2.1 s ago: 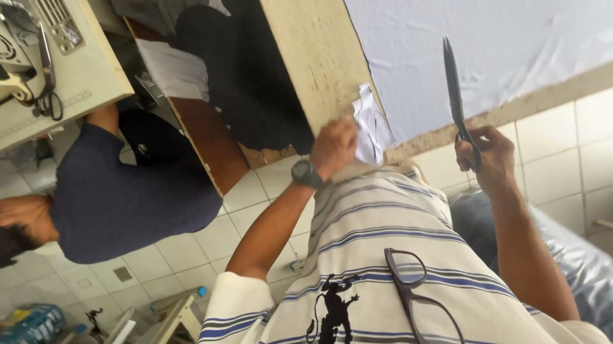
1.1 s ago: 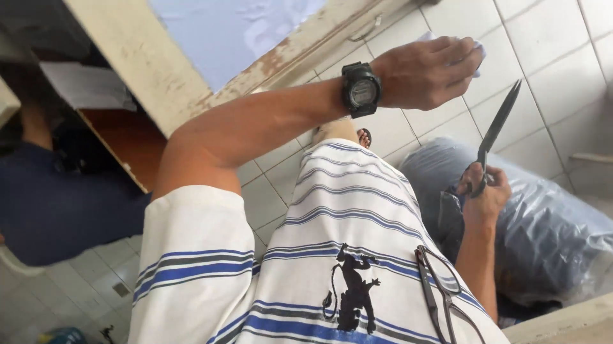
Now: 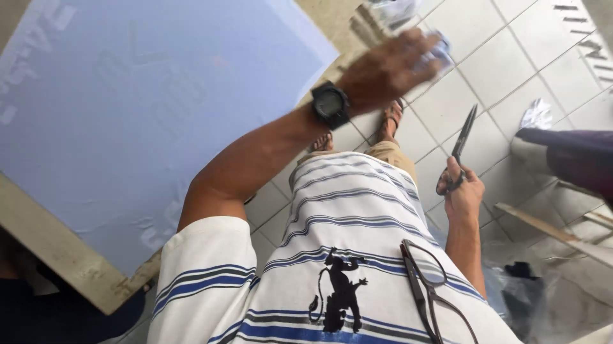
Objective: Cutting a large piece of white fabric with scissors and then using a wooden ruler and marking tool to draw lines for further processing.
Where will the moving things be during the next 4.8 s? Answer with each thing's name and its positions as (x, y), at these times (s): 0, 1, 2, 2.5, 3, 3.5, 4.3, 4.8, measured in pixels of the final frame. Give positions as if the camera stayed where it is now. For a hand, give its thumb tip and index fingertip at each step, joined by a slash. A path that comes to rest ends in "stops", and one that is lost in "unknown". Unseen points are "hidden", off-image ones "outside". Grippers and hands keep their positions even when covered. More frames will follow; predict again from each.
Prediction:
large black tailor scissors: (458, 153) outside (325, 18) (325, 23) stops
large white printed fabric: (153, 110) (153, 110) (153, 110) (153, 110) (153, 110) (143, 188) (131, 208) (25, 294)
left hand: (418, 63)/(443, 61) (344, 132)/(340, 125) (208, 228)/(193, 238) (181, 239)/(164, 238) (158, 278)/(152, 272) (151, 279)/(150, 275) (144, 294)/(142, 291) outside
right hand: (450, 158)/(455, 167) outside (346, 34)/(340, 34) (330, 69)/(326, 65) (332, 78)/(325, 79) (324, 82)/(323, 85) (336, 93)/(333, 97) unknown

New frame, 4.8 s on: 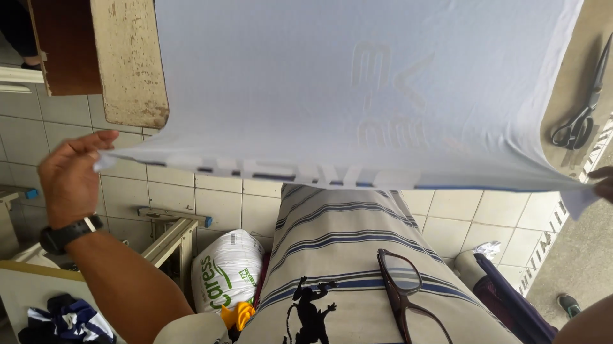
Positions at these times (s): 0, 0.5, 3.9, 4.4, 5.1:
large white printed fabric: (359, 96) (367, 59) (368, 54) (363, 50) (361, 60)
left hand: (98, 157)/(103, 146) outside outside outside outside

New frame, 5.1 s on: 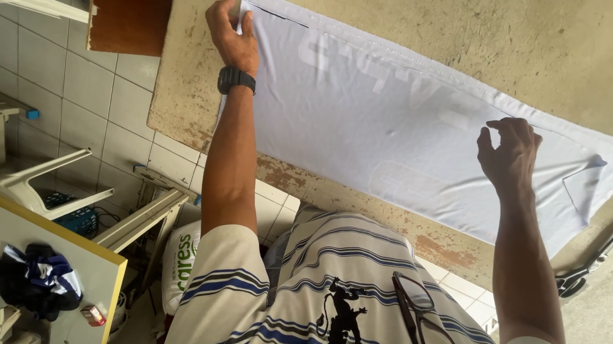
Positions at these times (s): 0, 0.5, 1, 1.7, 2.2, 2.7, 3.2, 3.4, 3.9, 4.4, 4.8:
left hand: (244, 10)/(234, 2) (248, 6)/(246, 7) (248, 5)/(250, 4) (249, 4)/outside (278, 36)/(267, 22) (325, 85)/(319, 69) (495, 130)/(506, 123) (492, 115)/(506, 108) (497, 112)/(508, 114) (492, 111)/(504, 110) (489, 111)/(501, 108)
right hand: (488, 128)/(489, 123) (502, 122)/(505, 123) (508, 120)/(510, 126) (512, 122)/(516, 125) (526, 173)/(543, 167) (517, 235)/(534, 233) (566, 186)/(579, 186) (573, 183)/(575, 186) outside outside outside

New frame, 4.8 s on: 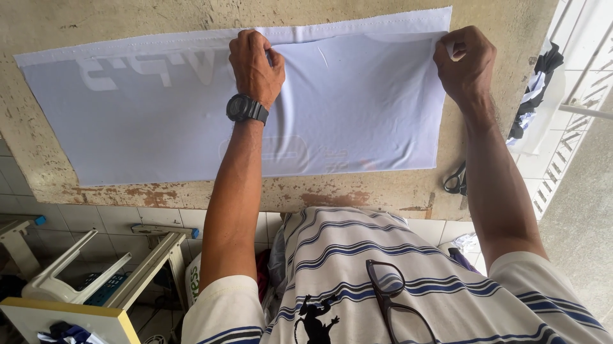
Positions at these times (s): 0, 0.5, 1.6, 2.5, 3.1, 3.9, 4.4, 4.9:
large white printed fabric: (254, 103) (253, 104) (261, 114) stops
left hand: (268, 54)/(265, 48) (268, 55)/(265, 49) (102, 84)/(74, 79) (111, 131)/(78, 119) (116, 173)/(86, 170) (206, 182)/(175, 178) (134, 174)/(102, 172) (125, 174)/(87, 167)
right hand: (440, 45)/(443, 43) (442, 47)/(443, 42) (345, 80)/(361, 63) (335, 110)/(353, 94) (394, 171)/(403, 168) (397, 176)/(399, 173) (399, 163)/(410, 160) (389, 180)/(390, 176)

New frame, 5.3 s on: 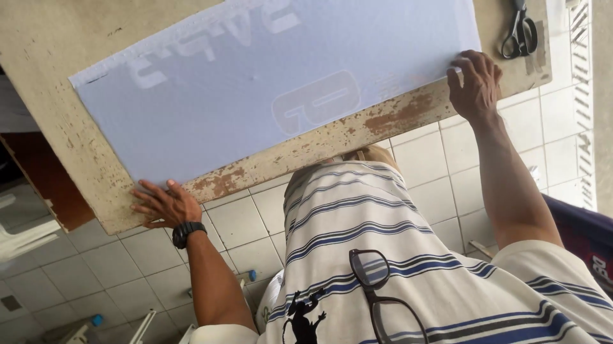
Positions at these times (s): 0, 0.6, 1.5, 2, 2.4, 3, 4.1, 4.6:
cream wooden drawer: hidden hidden (326, 182) (337, 207) (342, 212) stops
red, black and white cloth: hidden hidden (365, 213) (365, 213) (365, 213) (369, 185) (265, 179) (265, 179)
left hand: (165, 182)/(138, 182) (299, 184)/(295, 179) (341, 211)/(333, 199) (353, 235)/(344, 227) (325, 216)/(327, 211) (355, 182)/(357, 174) (370, 192)/(361, 185) (405, 222)/(405, 215)
right hand: (448, 71)/(452, 61) (443, 119)/(433, 115) (467, 240)/(471, 233) (470, 231)/(474, 225) (483, 254)/(484, 252) (455, 241)/(456, 238) (508, 231)/(510, 226) (472, 230)/(473, 227)

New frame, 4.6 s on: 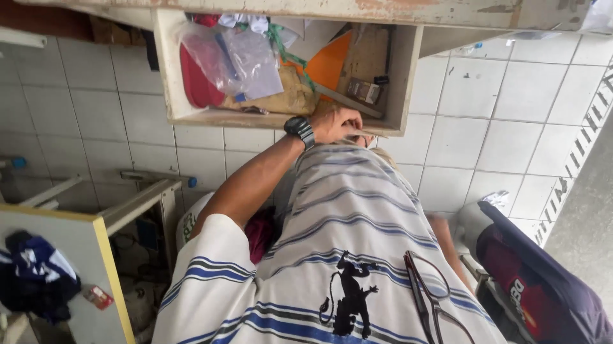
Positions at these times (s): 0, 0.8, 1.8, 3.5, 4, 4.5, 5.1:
cream wooden drawer: (287, 75) (283, 77) (272, 17) hidden hidden hidden hidden
wooden ruler: hidden (228, 155) (216, 65) (195, 118) (215, 138) (216, 139) (171, 106)
left hand: (359, 131)/(363, 124) (239, 152)/(233, 152) (206, 29)/(221, 44) (204, 112)/(225, 121) (214, 127)/(237, 136) (216, 128)/(234, 139) (168, 97)/(151, 92)
right hand: (424, 198)/(427, 199) (359, 143)/(362, 127) (350, 45)/(351, 45) outside outside unknown

